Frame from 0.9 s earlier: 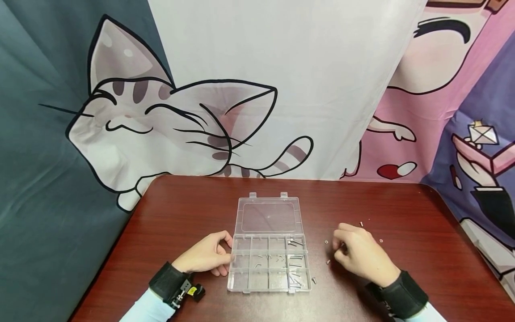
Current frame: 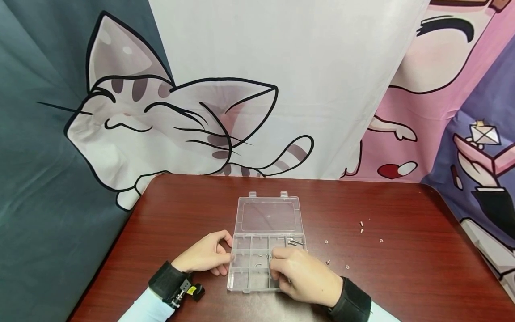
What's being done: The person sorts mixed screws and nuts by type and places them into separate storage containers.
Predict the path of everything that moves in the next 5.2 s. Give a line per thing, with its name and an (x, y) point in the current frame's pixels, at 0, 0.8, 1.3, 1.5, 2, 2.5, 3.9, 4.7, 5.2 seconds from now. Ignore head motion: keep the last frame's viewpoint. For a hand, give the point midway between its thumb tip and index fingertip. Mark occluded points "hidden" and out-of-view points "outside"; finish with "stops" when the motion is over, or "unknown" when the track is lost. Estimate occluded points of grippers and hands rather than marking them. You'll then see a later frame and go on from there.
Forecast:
short silver screw: (361, 224) (361, 224) (360, 223) (360, 222) (359, 222) (343, 219) (274, 280) (280, 286) (280, 286)
right hand: (274, 280) (259, 286) (313, 229) (343, 219) (354, 222) (340, 221) (273, 283) (262, 286) (265, 281)

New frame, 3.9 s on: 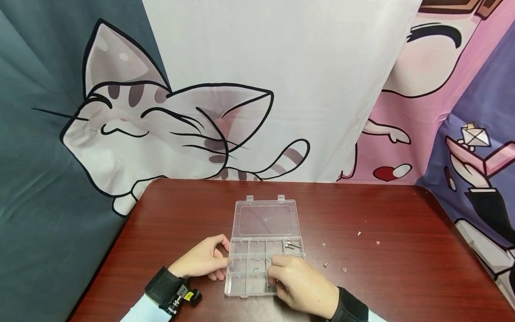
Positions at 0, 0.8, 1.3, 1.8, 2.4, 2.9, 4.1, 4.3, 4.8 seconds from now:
short silver screw: (359, 233) (359, 233) (359, 233) (359, 233) (351, 232) (345, 231) (270, 282) (270, 284) (271, 286)
right hand: (271, 286) (260, 290) (263, 284) (281, 245) (350, 233) (343, 233) (269, 283) (268, 285) (254, 295)

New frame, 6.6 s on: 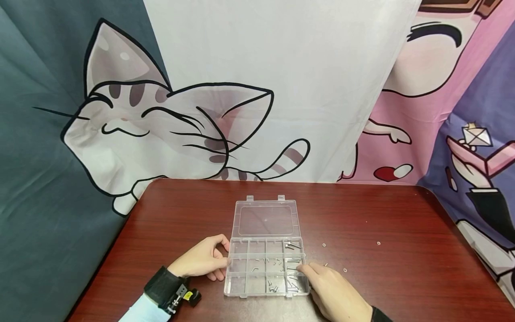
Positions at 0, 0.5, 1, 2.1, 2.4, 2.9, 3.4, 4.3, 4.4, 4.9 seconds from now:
short silver screw: (311, 285) (312, 285) (304, 282) (272, 285) (272, 280) stops
small silver nut: (378, 243) (378, 243) (378, 243) (378, 243) (378, 243) (378, 243) (377, 242) (375, 240) (375, 239) (362, 240)
right hand: (298, 277) (302, 276) (291, 269) (256, 278) (257, 289) (319, 260) (358, 243) (370, 242) (371, 242) (359, 241)

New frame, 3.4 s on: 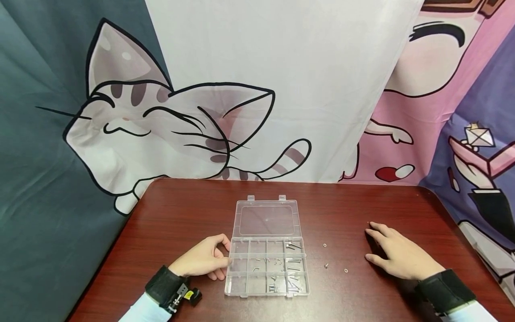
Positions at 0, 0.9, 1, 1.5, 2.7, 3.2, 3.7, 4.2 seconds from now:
small silver nut: (378, 242) (376, 240) (376, 240) (363, 240) (229, 259) (228, 259) (230, 261) (232, 263)
right hand: (359, 243) (371, 242) (372, 243) (360, 242) (232, 263) (228, 263) (227, 266) (280, 245)

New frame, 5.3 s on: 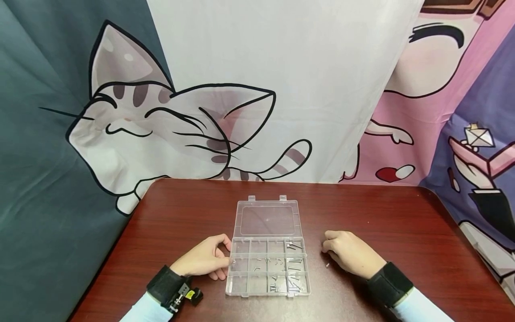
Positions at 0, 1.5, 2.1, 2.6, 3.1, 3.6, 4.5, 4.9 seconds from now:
small silver nut: (324, 246) (237, 252) (228, 259) (231, 260) stops
right hand: (321, 253) (242, 256) (231, 260) (217, 272) (240, 264) (284, 256) (338, 272) (341, 273)

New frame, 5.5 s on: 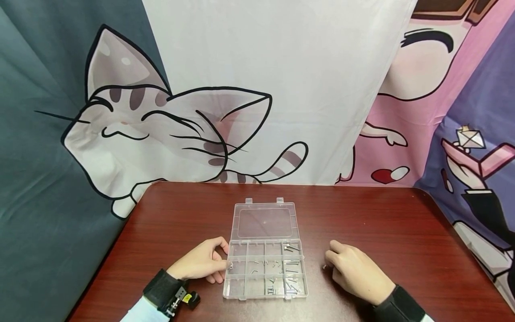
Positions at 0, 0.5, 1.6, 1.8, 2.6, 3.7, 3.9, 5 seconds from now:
small silver nut: (329, 267) hidden hidden (350, 287) (349, 287) (252, 254) (237, 256) (232, 268)
right hand: (328, 268) (287, 257) (333, 273) (339, 289) (347, 292) (250, 256) (237, 257) (220, 269)

